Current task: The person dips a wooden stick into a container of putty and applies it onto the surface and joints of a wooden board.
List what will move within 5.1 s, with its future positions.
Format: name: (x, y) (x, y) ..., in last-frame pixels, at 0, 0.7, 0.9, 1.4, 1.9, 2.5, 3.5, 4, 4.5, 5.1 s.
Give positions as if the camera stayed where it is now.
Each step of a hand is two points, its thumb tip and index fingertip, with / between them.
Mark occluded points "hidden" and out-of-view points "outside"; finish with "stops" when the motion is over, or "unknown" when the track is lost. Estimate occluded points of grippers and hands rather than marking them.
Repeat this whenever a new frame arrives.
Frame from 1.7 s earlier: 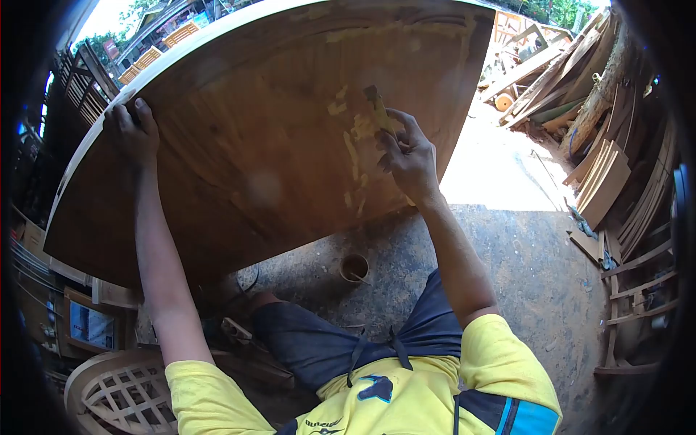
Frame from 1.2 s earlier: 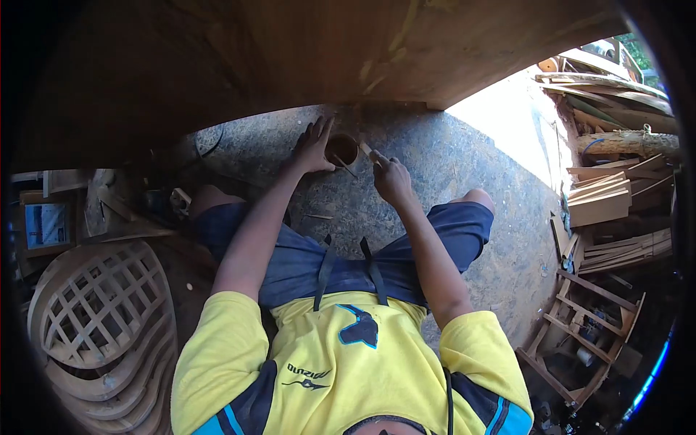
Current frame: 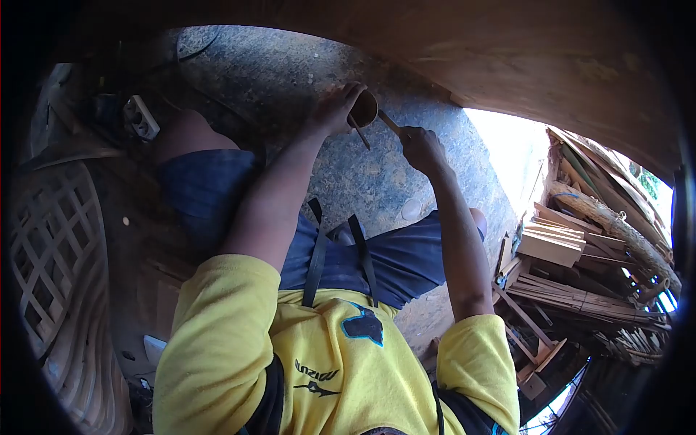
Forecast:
flat wooden putty stick: (391, 124) (374, 120) (373, 120) (372, 118) (370, 116) (398, 120) hidden hidden hidden hidden
small round putty container: (362, 108) (361, 108) (360, 107) (357, 107) (359, 108) (358, 107) (376, 127) stops
right hand: (401, 138)/(400, 143) (391, 127)/(378, 122) (375, 113)/(373, 111) (367, 116)/(371, 115) (383, 120)/(380, 122) (414, 132)/(402, 127) unknown

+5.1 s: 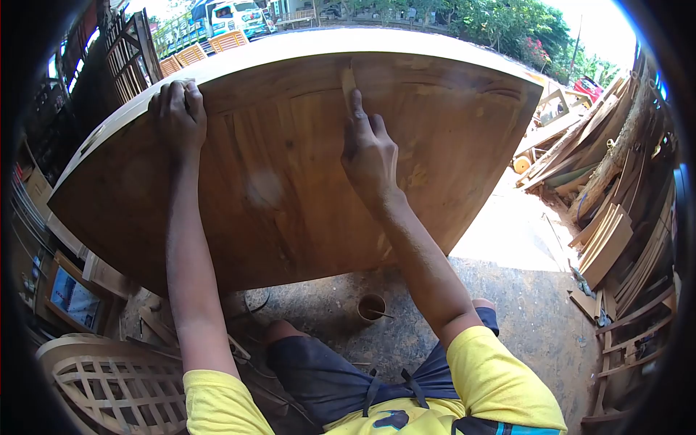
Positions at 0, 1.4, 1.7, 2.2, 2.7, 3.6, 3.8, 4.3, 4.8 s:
flat wooden putty stick: (350, 91) (334, 90) (330, 91) (334, 89) (322, 97) (337, 97) (333, 95) (350, 98) (383, 138)
right hand: (354, 125)/(360, 93) (338, 127)/(340, 94) (334, 127)/(336, 94) (338, 129)/(342, 98) (325, 131)/(327, 96) (345, 123)/(340, 91) (350, 121)/(340, 91) (363, 119)/(350, 88) (385, 165)/(393, 135)

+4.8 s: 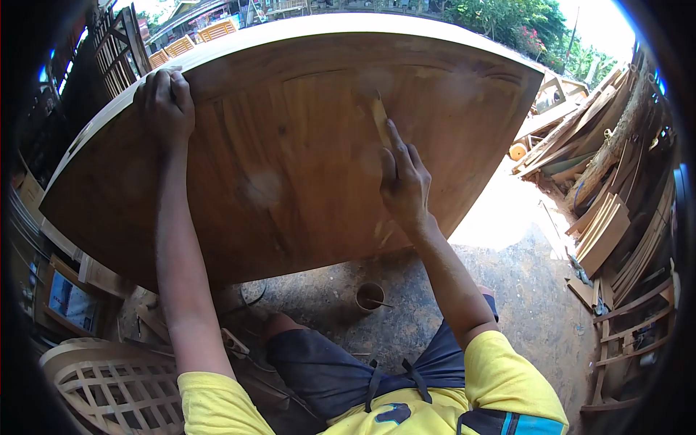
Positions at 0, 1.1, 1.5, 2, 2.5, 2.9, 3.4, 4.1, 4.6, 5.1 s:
flat wooden putty stick: (382, 122) (348, 97) (356, 103) (348, 60) (335, 52) (322, 50) (346, 60) (353, 53) (371, 47) (370, 55)
left hand: (176, 73)/(178, 72) (175, 71)/(177, 72) (176, 73)/(177, 70) (175, 76)/(174, 81) (174, 77)/(172, 81) (171, 73)/(169, 86) (175, 72)/(173, 72) stops
right hand: (384, 150)/(392, 119) (358, 131)/(353, 100) (376, 133)/(367, 103) (369, 48)/(351, 33) (361, 34)/(362, 35) (353, 34)/(355, 36) (358, 43)/(362, 43) (379, 39)/(383, 37) (390, 20)/(394, 21) (386, 33)/(389, 34)

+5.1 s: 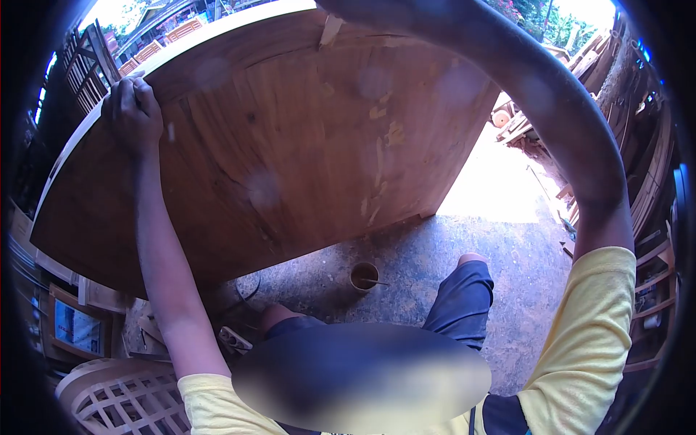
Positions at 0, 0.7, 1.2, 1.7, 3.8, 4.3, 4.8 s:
flat wooden putty stick: (331, 29) (407, 67) (417, 206) (428, 238) hidden hidden (389, 249)
left hand: (137, 78)/(142, 76) (136, 82)/(139, 77) (130, 84)/(133, 77) (228, 68)/(202, 40) unknown
right hand: (345, 5)/(348, 6) (414, 90)/(414, 65) (422, 218)/(421, 205) (435, 248)/(430, 241) unknown

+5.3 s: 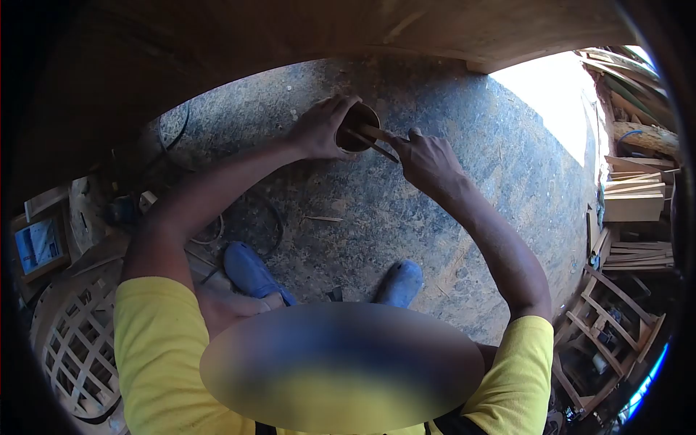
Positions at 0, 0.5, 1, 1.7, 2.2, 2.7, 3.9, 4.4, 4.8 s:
flat wooden putty stick: (375, 133) (375, 127) (351, 126) (360, 127) (357, 132) (364, 123) (304, 2) hidden hidden
small round putty container: (357, 127) (348, 128) (345, 129) (346, 130) (342, 135) stops
left hand: (351, 157)/(361, 93) (338, 161)/(345, 102) (341, 158)/(342, 103) (336, 157)/(338, 107) (321, 160)/(327, 107) (297, 151)/(306, 106) unknown
right hand: (410, 149)/(389, 129) (405, 139)/(391, 130) (355, 136)/(358, 133) (386, 128)/(387, 131) (383, 134)/(384, 136) (384, 126)/(378, 125) (383, 26)/(340, 4) unknown

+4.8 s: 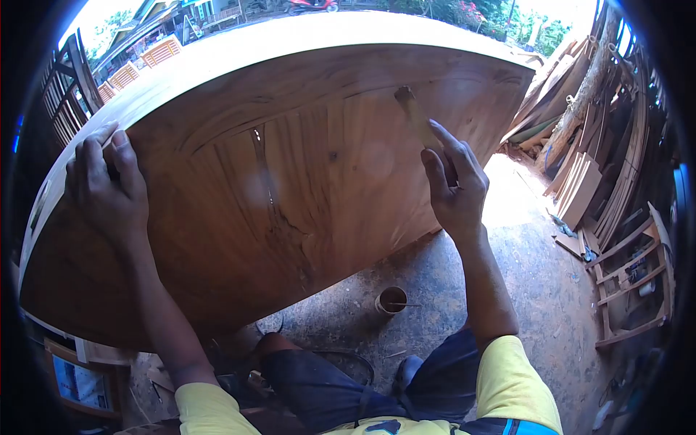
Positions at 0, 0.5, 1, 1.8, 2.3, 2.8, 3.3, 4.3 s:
flat wooden putty stick: (419, 120) (333, 101) (335, 93) (375, 88) (315, 97) (289, 106) (354, 85) (403, 92)
right hand: (428, 155)/(434, 122) (344, 149)/(349, 98) (350, 148)/(347, 100) (387, 133)/(391, 92) (333, 157)/(332, 97) (309, 158)/(301, 109) (389, 118)/(349, 82) (419, 132)/(411, 98)

